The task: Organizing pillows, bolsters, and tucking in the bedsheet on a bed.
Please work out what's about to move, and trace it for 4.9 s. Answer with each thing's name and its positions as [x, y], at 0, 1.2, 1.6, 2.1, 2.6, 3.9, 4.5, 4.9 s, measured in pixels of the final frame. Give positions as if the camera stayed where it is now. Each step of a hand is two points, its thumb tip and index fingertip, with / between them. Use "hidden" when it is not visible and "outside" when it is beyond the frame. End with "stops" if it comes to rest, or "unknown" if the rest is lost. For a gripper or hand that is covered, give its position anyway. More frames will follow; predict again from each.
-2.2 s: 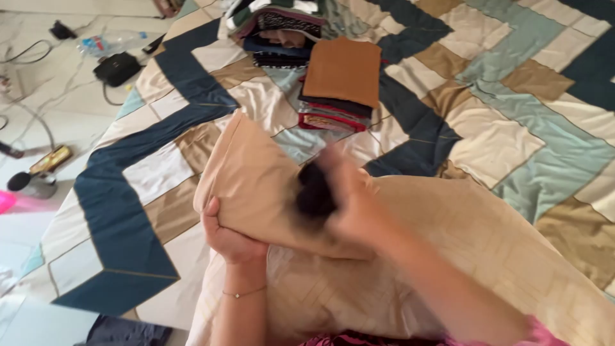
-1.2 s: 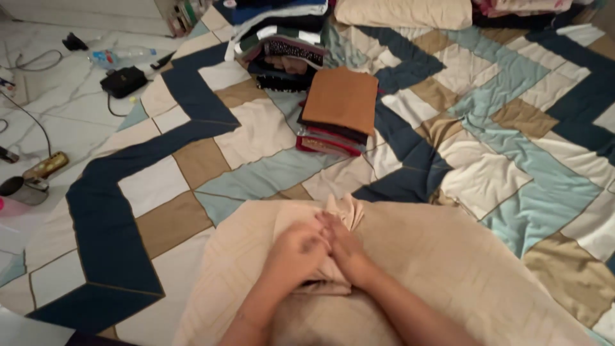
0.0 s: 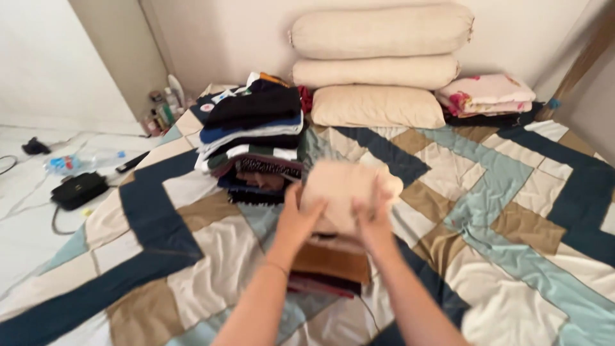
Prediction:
cream checked pillow: hidden outside outside outside outside outside outside [514, 306]
left hand: [326, 206]/[308, 186] outside [253, 344]/[245, 340] outside outside outside/[463, 341] outside outside
right hand: [357, 205]/[379, 181] outside outside outside outside outside/[478, 329] outside outside

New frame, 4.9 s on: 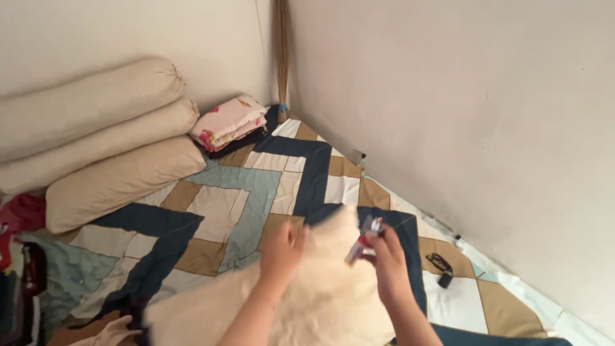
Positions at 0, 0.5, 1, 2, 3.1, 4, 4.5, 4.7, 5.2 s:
cream checked pillow: [298, 303] [308, 276] [308, 276] [308, 276] [308, 276] hidden hidden hidden hidden
small tube with pink and grey charm: [365, 237] [322, 221] [355, 196] [381, 172] [456, 193] [427, 215] [417, 207] [417, 205] [405, 210]
left hand: [309, 233]/[294, 242] [276, 219]/[270, 224] [329, 186]/[323, 183] [273, 148]/[273, 148] [370, 159]/[366, 161] [384, 198]/[369, 183] [388, 193]/[372, 181] stops
right hand: [370, 235]/[367, 226] [328, 219]/[333, 214] [361, 202]/[373, 194] [382, 178]/[395, 174] [449, 194]/[457, 197] [424, 217]/[429, 217] [412, 206]/[417, 206] [413, 204]/[421, 205] [411, 209]/[425, 212]

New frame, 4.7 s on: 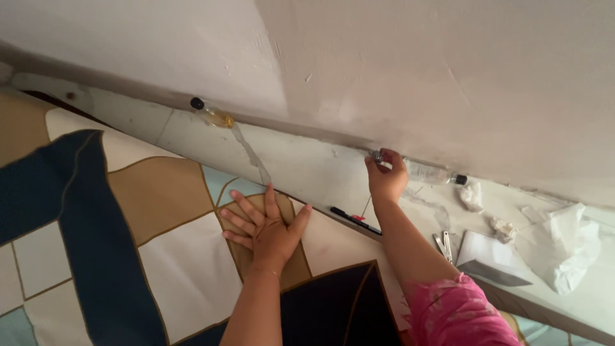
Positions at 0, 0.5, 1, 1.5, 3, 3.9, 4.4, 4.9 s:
small tube with pink and grey charm: [377, 157] [356, 172] [356, 172] [356, 172] [356, 172] [356, 172] [335, 169] [311, 165]
clear bottle with black cap: [432, 174] [432, 174] [429, 175] [395, 172] [225, 110] [224, 116] stops
left hand: [311, 208]/[267, 184] [314, 208]/[269, 182] [317, 208]/[272, 182] [268, 202]/[253, 181] [207, 184]/[179, 157] [211, 188]/[185, 164] [201, 190]/[178, 166] [202, 188]/[180, 166]
right hand: [369, 159]/[383, 151] [368, 170]/[394, 159] [417, 188]/[429, 159] [385, 186]/[405, 163] [255, 105]/[256, 117] [195, 132]/[217, 115] [307, 162]/[328, 152] [318, 154]/[324, 154]

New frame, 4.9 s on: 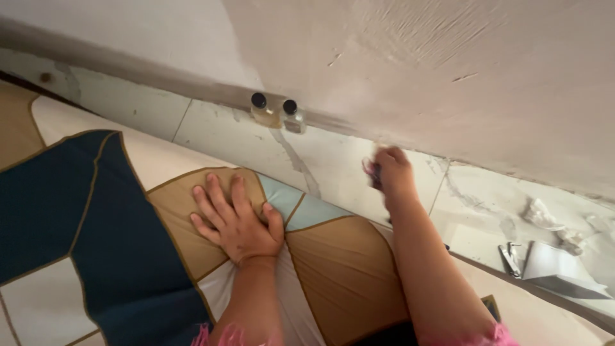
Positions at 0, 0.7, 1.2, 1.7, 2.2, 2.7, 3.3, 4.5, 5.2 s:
small tube with pink and grey charm: [376, 169] [319, 118] [316, 126] stops
black pen: [428, 233] [428, 233] [428, 233] [428, 233] [401, 212] [432, 200] [374, 145] [347, 137] [347, 137]
silver nail clipper: [510, 259] [510, 259] [510, 259] [510, 259] [510, 259] [510, 259] [510, 259] [504, 258] [389, 177]
right hand: [376, 156]/[381, 155] [307, 125]/[307, 127] [352, 163]/[356, 151] [418, 219]/[427, 212] [394, 222]/[401, 212] [438, 183]/[438, 186] [394, 151]/[392, 156] [485, 257]/[498, 256] [383, 186]/[385, 181]

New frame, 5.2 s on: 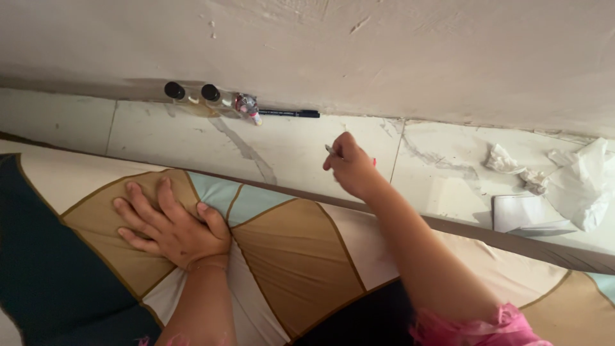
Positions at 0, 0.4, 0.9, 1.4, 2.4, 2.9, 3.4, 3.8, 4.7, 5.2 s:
silver nail clipper: [332, 151] [329, 153] [343, 172] [343, 172] [305, 137] [300, 123] stops
folded white paper: [527, 214] [527, 214] [527, 214] [527, 214] [527, 214] [527, 214] [527, 214] [566, 221] [548, 234] hidden
left hand: [198, 201]/[162, 178] [200, 203]/[163, 179] [202, 203]/[164, 179] [201, 203]/[165, 179] [209, 203]/[173, 180] [211, 199]/[176, 179] [210, 201]/[179, 183] [222, 204]/[191, 185] [233, 203]/[193, 179] [228, 205]/[187, 183]
right hand: [336, 160]/[338, 154] [324, 155]/[331, 153] [334, 146]/[332, 147] [329, 149]/[332, 149] [323, 131]/[326, 128] [320, 124]/[310, 124] [395, 172]/[403, 178] [436, 192]/[442, 188] [321, 223]/[327, 194] [285, 228]/[305, 198]

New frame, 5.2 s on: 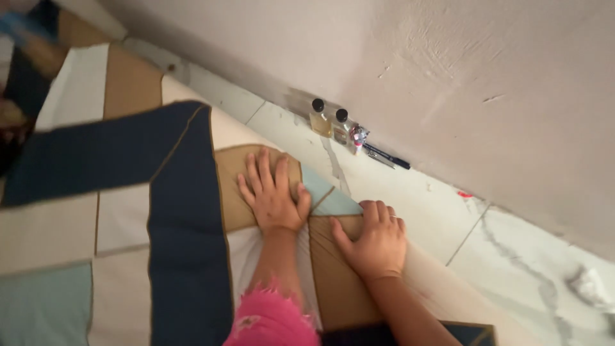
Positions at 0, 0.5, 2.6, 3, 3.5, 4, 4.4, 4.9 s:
left hand: [300, 186]/[281, 156] [278, 251]/[249, 225] unknown
right hand: [334, 222]/[360, 207] [329, 229]/[351, 212] outside outside unknown

